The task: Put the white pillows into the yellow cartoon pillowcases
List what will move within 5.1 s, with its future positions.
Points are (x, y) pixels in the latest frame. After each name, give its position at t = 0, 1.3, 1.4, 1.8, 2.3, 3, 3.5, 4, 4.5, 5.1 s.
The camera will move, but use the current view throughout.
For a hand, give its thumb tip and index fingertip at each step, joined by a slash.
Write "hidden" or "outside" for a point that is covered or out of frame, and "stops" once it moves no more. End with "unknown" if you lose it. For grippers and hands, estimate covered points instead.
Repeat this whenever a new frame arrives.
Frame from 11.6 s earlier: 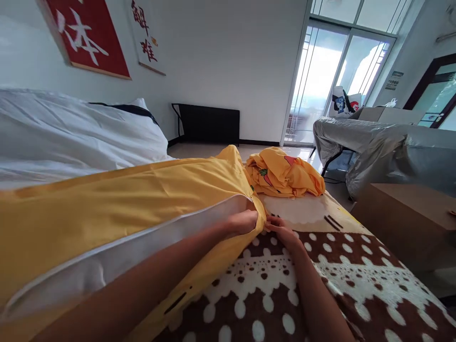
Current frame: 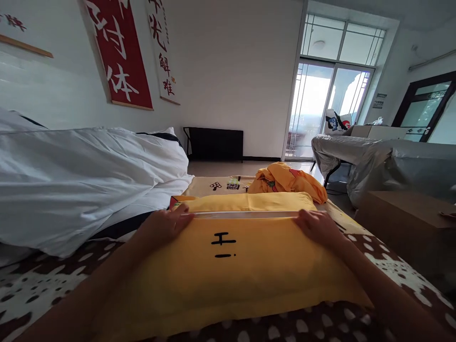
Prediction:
yellow cartoon pillowcase: (239, 255) (246, 207) (246, 207) (244, 206) (249, 207) (255, 207) (257, 207) (255, 206) (250, 204) (244, 208)
white pillow: (242, 215) hidden hidden (242, 225) (260, 229) (265, 231) (265, 233) (264, 233) (263, 230) (249, 231)
left hand: (192, 214)/(187, 212) (209, 203)/(205, 217) (212, 203)/(206, 217) (212, 212)/(201, 225) (210, 216)/(200, 231) (198, 218)/(186, 229) (190, 229)/(185, 233) (194, 229)/(188, 236) (211, 224)/(218, 226) (208, 227)/(210, 233)
right hand: (296, 217)/(299, 219) (285, 203)/(286, 214) (286, 203)/(287, 213) (279, 204)/(280, 211) (215, 223)/(213, 223) (216, 232)/(208, 231) (216, 234)/(208, 234) (214, 235)/(208, 236) (218, 226)/(212, 231) (280, 213)/(274, 213)

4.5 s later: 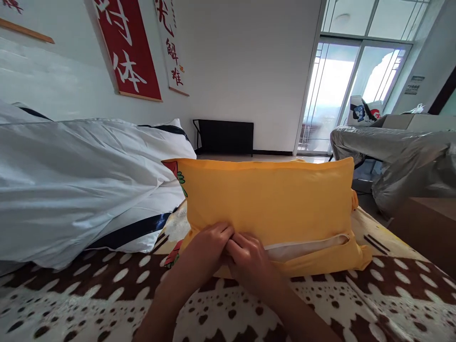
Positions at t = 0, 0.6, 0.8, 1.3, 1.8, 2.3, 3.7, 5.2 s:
yellow cartoon pillowcase: (269, 215) (263, 220) (264, 219) (268, 215) (264, 212) (261, 206) (260, 210) (260, 210)
white pillow: (289, 252) (270, 252) (279, 250) (285, 237) (275, 226) (270, 216) (265, 211) (263, 210)
left hand: (222, 248)/(231, 250) (218, 251)/(221, 260) (224, 248)/(227, 257) (245, 229)/(244, 235) (348, 240)/(348, 237) (337, 222)/(348, 222) (334, 225)/(335, 231) (327, 227)/(327, 229)
right hand: (231, 250)/(224, 256) (312, 230)/(303, 230) (348, 229)/(340, 227) (347, 238)/(352, 236) (348, 230)/(354, 230) (339, 222)/(341, 224) (334, 223)/(339, 232) (337, 226)/(337, 233)

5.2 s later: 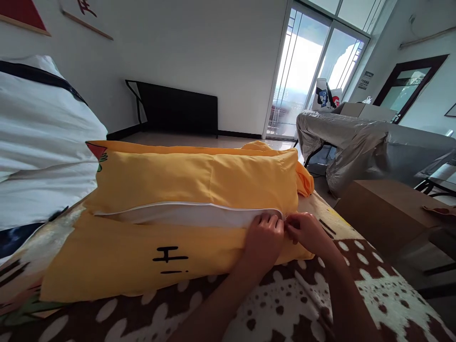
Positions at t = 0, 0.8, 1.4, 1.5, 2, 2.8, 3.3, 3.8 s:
right hand: (289, 227)/(289, 236) (287, 222)/(284, 223) stops

